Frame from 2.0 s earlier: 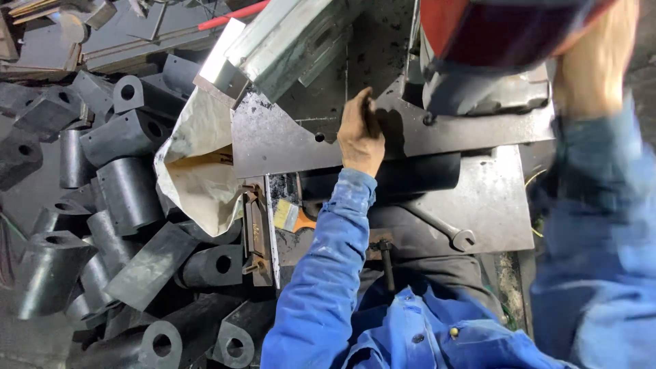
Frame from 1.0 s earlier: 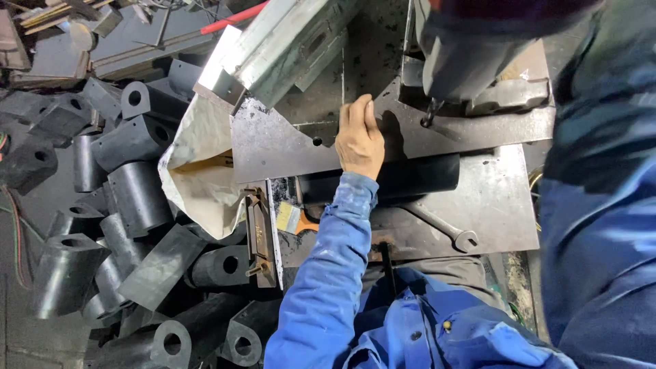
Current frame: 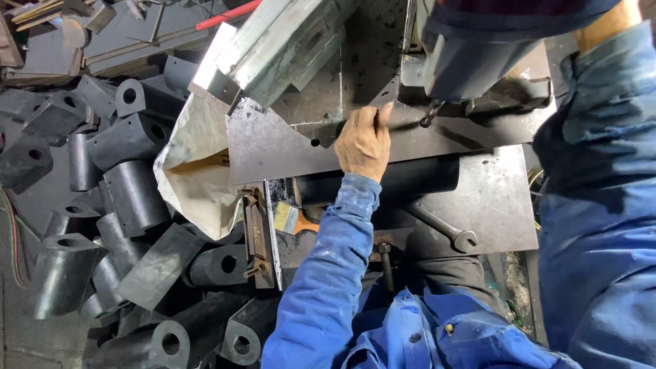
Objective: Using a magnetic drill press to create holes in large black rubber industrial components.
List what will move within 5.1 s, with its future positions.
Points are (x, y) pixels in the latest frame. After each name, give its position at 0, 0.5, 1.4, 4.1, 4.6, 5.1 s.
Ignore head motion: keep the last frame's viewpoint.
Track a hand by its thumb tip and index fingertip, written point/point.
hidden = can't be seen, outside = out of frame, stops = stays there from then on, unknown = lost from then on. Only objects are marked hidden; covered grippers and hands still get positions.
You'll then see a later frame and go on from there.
left hand: (390, 106)/(374, 121) (379, 102)/(374, 104) (361, 111)/(356, 105) (552, 108)/(576, 83) (561, 112)/(580, 74) (365, 220)/(369, 203)
right hand: outside/(560, 21) outside/(596, 190) outside outside unknown

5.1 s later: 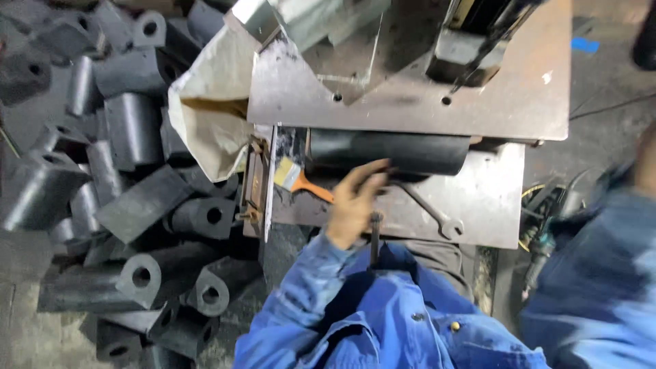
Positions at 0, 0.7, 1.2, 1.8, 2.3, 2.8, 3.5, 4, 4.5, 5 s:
large black rubber block: (387, 152) (387, 152) (398, 145) (460, 196) (513, 233) (482, 217) (515, 230) (516, 235) (516, 239) (527, 245)
steel gauge plate with two pins and a handle: (255, 184) (255, 184) (255, 184) (255, 184) (255, 184) (273, 162) (256, 164) (180, 174) (274, 148) (536, 191)
open-end steel wrench: (430, 209) (504, 214) (531, 168) stops
left hand: (381, 177)/(388, 162) (389, 219)/(385, 204) (392, 220)/(380, 202) (421, 228)/(399, 198) (499, 232)/(504, 191) (299, 192)/(276, 178) (265, 172)/(255, 172) (173, 208)/(174, 208) (264, 202)/(262, 198) (584, 216)/(606, 191)

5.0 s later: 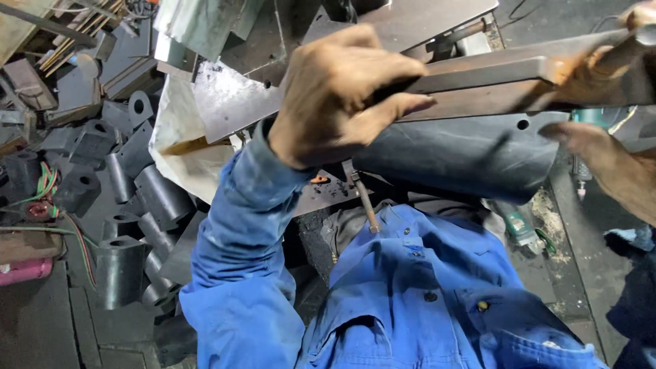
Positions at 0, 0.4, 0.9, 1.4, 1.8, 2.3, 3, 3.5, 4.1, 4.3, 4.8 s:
large black rubber block: (456, 154) (456, 154) (456, 154) (456, 154) (456, 154) (456, 154) (465, 142) (465, 154) (469, 165) (454, 167) (461, 158)
steel gauge plate with two pins and a handle: (482, 84) (487, 85) (487, 70) (479, 96) (473, 104) (489, 107) (480, 107) (478, 132) (469, 120) (441, 172) (410, 195)
left hand: (419, 105)/(420, 71) (449, 81)/(448, 54) (444, 57)/(451, 29) (453, 101)/(451, 71) (446, 108)/(447, 77) (458, 100)/(467, 68) (440, 60)/(467, 22) (439, 94)/(452, 26) (415, 77)/(417, 48) (389, 137)/(398, 111) (368, 169)/(346, 133)
right hand: (557, 145)/(544, 127) (554, 119)/(562, 115) (556, 99)/(572, 81) (571, 101)/(633, 65) (561, 104)/(614, 81) (581, 83)/(620, 55) (566, 99)/(567, 77) (553, 91)/(540, 84) (541, 111)/(533, 102) (509, 185)/(500, 167) (476, 233)/(461, 215)

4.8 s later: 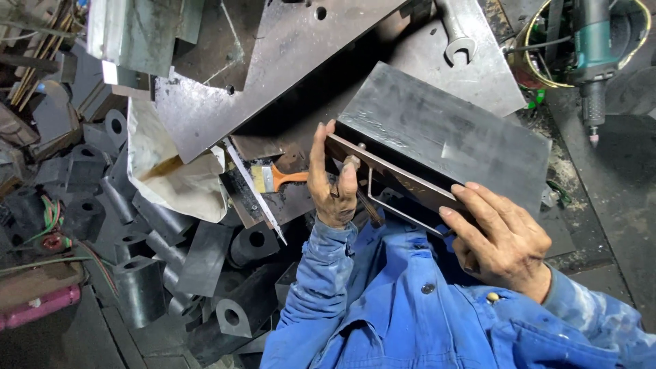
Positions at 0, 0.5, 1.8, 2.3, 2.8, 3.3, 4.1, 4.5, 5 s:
large black rubber block: (446, 138) (450, 136) (445, 153) (480, 161) (536, 176) (532, 156) (490, 147) (460, 114) (441, 105)
steel gauge plate with two pins and a handle: (400, 179) (465, 88) (517, 131) (564, 164) (590, 191) (570, 196) (529, 179) (484, 167) (487, 141)
open-end steel wrench: (451, 26) (451, 26) (451, 26) (451, 26) (451, 26) (451, 26) (448, 43) (457, 33) (457, 33)
left hand: (347, 165)/(320, 128) (401, 186)/(398, 170) (404, 175)/(436, 167) (438, 189)/(424, 169) (487, 213)/(454, 183) (501, 197)/(449, 158) (445, 56)/(468, 31) (495, 134)/(470, 83) (496, 128)/(492, 79)
right hand: (466, 221)/(448, 204) (554, 101)/(538, 86) (535, 204)/(578, 135) (599, 140)/(576, 138) (618, 188)/(600, 198) (599, 188)/(567, 206) (564, 177)/(533, 191) (524, 169)/(491, 183) (512, 149)/(484, 175)

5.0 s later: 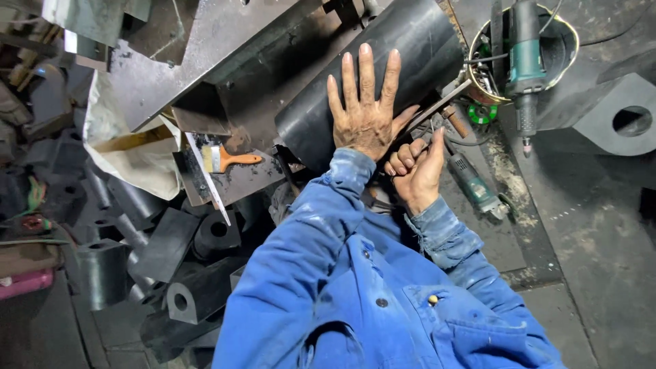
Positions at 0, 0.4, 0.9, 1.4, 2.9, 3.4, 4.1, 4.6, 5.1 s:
large black rubber block: (371, 84) (380, 87) (377, 95) (365, 101) (381, 106) (384, 106) (372, 107) (372, 105) (367, 116)
steel gauge plate with two pins and a handle: (420, 121) (426, 133) (435, 168) (428, 164) (433, 171) (431, 170) (437, 189) stops
left hand: (418, 105)/(396, 54) (421, 97)/(401, 50) (415, 95)/(394, 47) (412, 113)/(396, 74) (441, 108)/(392, 38) (443, 107)/(395, 44) (429, 94)/(393, 45) (439, 100)/(407, 51) (388, 142)/(365, 112)
right hand: (445, 129)/(418, 154) (450, 142)/(425, 170) (465, 177)/(442, 207) (460, 163)/(432, 185) (474, 155)/(441, 147) (469, 161)/(428, 154) (467, 183)/(429, 185) (477, 182)/(438, 185) (461, 184)/(423, 189)

